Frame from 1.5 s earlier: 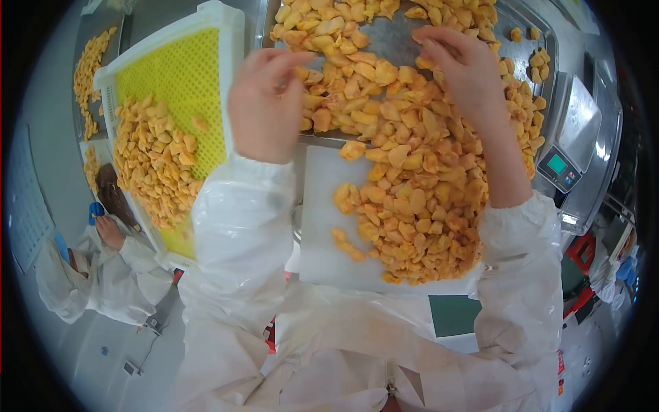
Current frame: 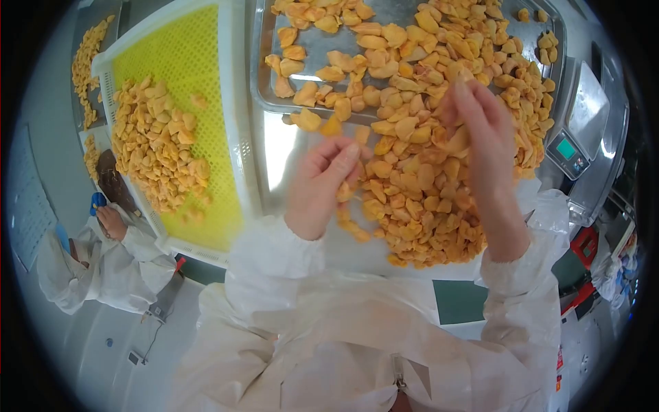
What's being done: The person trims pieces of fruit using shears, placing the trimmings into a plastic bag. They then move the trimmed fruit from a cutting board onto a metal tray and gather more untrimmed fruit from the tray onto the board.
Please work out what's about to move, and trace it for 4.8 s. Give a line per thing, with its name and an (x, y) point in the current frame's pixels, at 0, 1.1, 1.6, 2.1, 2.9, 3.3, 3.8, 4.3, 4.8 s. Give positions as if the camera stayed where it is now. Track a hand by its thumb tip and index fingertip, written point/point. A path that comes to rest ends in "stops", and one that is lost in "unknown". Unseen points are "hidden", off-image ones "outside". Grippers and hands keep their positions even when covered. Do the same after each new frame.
handful of yellow fruit pieces: hidden (275, 116) (280, 47) (291, 72) (265, 137) (268, 150) (289, 152) (291, 151) (331, 171)
heap of yellow fruit pieces: (422, 118) (412, 85) (391, 71) (391, 71) (405, 97) (439, 120) stops
left hand: (358, 153)/(365, 158) (267, 87)/(285, 61) (300, 30)/(299, 14) (275, 40)/(299, 30) (246, 108)/(266, 81) (251, 123)/(271, 93) (267, 128)/(296, 100) (272, 130)/(300, 98) (312, 144)/(345, 119)
right hand: (449, 95)/(438, 100) (374, 79)/(366, 58) outside (357, 26)/(343, 21) (365, 32)/(354, 18) (461, 61)/(458, 51) (454, 86)/(446, 67) (461, 141)/(458, 127) (453, 81)/(462, 75)

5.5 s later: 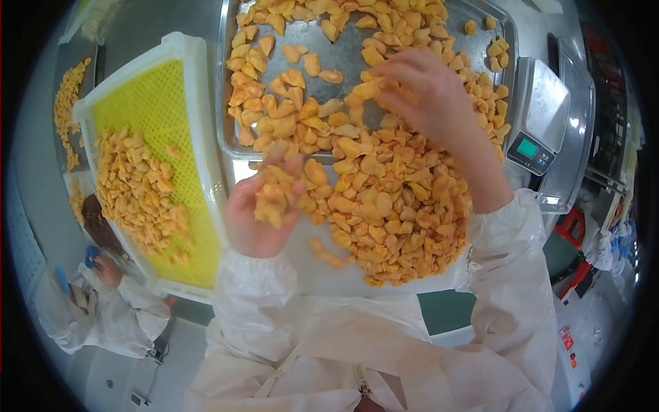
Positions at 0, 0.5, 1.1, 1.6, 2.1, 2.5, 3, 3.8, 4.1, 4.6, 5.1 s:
handful of yellow fruit pieces: (274, 196) (303, 205) (271, 211) (266, 201) (286, 192) (294, 184) (292, 177) (299, 179) (301, 184) (316, 179) (307, 179)
heap of yellow fruit pieces: (396, 144) (396, 144) (390, 132) (384, 153) stops
left hand: (252, 175)/(279, 143) (276, 178)/(303, 160) (251, 178)/(264, 181) (248, 169)/(259, 171) (267, 159)/(280, 162) (276, 150)/(296, 143) (269, 147)/(295, 129) (278, 154)/(304, 134) (281, 161)/(300, 140) (297, 156)/(317, 143) (284, 167)/(308, 130)
right hand: (393, 81)/(388, 71) (359, 126)/(355, 111) (376, 92)/(375, 64) (406, 79)/(403, 65) (334, 83)/(327, 71) (337, 79)/(331, 60) (330, 111)/(331, 98) (359, 99)/(346, 88) (342, 123)/(329, 109) (377, 132)/(375, 120) (439, 117)/(430, 95)

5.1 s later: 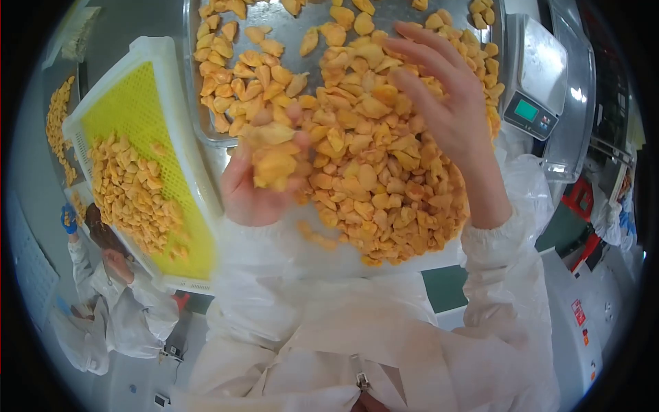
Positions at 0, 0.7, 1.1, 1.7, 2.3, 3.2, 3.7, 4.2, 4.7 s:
handful of yellow fruit pieces: (273, 157) (271, 190) (277, 207) (221, 221) (309, 263) (315, 252) stops
handful of yellow fruit pieces: hidden hidden hidden hidden hidden (310, 193) (309, 189) (261, 198) (213, 134)
heap of yellow fruit pieces: (376, 124) (376, 124) (376, 124) (392, 135) (389, 122) (378, 102) (374, 101) (314, 48) (314, 48)
left hand: (245, 147)/(272, 107) (247, 182)/(263, 145) (252, 183)/(283, 165) (201, 233)/(201, 201) (316, 262)/(319, 257) (283, 207)/(284, 182) (309, 201)/(311, 175) (252, 179)/(266, 161) (205, 128)/(209, 99)
right hand: (410, 73)/(397, 49) (330, 138)/(326, 126) (306, 214)/(294, 196) (387, 114)/(387, 82) (361, 130)/(348, 119) (399, 131)/(394, 92) (356, 123)/(355, 109) (232, 129)/(221, 105) (262, 72)/(250, 61)

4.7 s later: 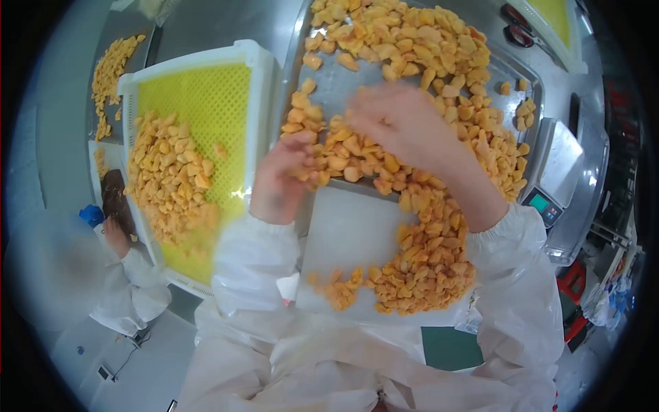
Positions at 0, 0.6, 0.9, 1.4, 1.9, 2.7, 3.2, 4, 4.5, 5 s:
handful of yellow fruit pieces: (307, 168) hidden hidden hidden (318, 75) (327, 129) (307, 126) (299, 160) (303, 157) (332, 150)
left hand: (299, 159)/(307, 134) (320, 88)/(320, 78) (329, 90)/(319, 83) (319, 88)/(311, 86) (317, 56)/(320, 65) (343, 133)/(336, 131) (334, 107)/(335, 104) (327, 159)/(316, 152) (324, 151)/(327, 144) (357, 143)/(350, 136)
right hand: (362, 132)/(351, 116) (405, 167)/(396, 143) (408, 131)/(409, 129) (448, 96)/(444, 81) (395, 111)/(394, 98) (440, 98)/(447, 75) (415, 172)/(411, 162) (426, 149)/(418, 140) (435, 119)/(438, 120) (448, 190)/(452, 184)

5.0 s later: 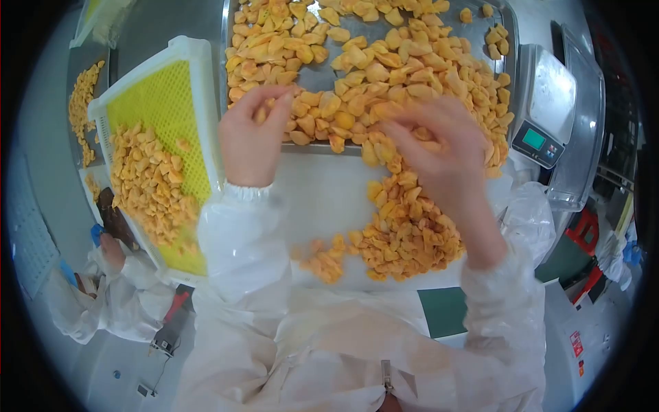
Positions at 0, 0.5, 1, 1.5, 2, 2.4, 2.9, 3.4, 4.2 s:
handful of yellow fruit pieces: (263, 113) (257, 174) (274, 139) (299, 99) (326, 61) (340, 66) (302, 71) (292, 79) (324, 62)
left hand: (289, 100)/(283, 96) (267, 166)/(251, 159) (294, 127)/(289, 122) (357, 16)/(361, 3) (336, 22)/(351, 24) (335, 28)/(358, 29) (301, 37)/(318, 35) (284, 45)/(302, 41) (303, 35)/(329, 23)
right hand: (398, 128)/(401, 120) (326, 72)/(334, 71) (517, 174)/(513, 168) (400, 12)/(397, 2) (429, 20)/(442, 18) (395, 3)/outside (387, 6)/outside (403, 24)/(405, 15) (365, 1)/outside

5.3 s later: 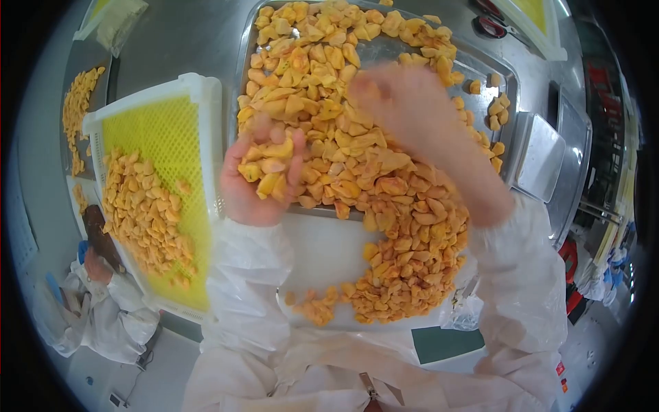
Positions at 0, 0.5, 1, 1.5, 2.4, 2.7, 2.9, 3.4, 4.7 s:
handful of yellow fruit pieces: (268, 165) (263, 166) (262, 162) (255, 172) (278, 170) (268, 171) (263, 176) (255, 184) (272, 169)
left hand: (240, 136)/(261, 118) (234, 141)/(260, 116) (231, 145)/(255, 118) (225, 152)/(248, 126) (241, 149)/(268, 125) (231, 148)/(263, 126) (232, 144)/(259, 123) (222, 166)/(243, 139) (240, 156)/(268, 126)
right hand: (358, 98)/(360, 85) (336, 37)/(333, 28) (328, 19)/(330, 8) (291, 48)/(296, 38) (276, 79)/(279, 61) (289, 50)/(293, 45) (251, 153)/(246, 134) (301, 148)/(300, 135) (291, 135)/(296, 105)

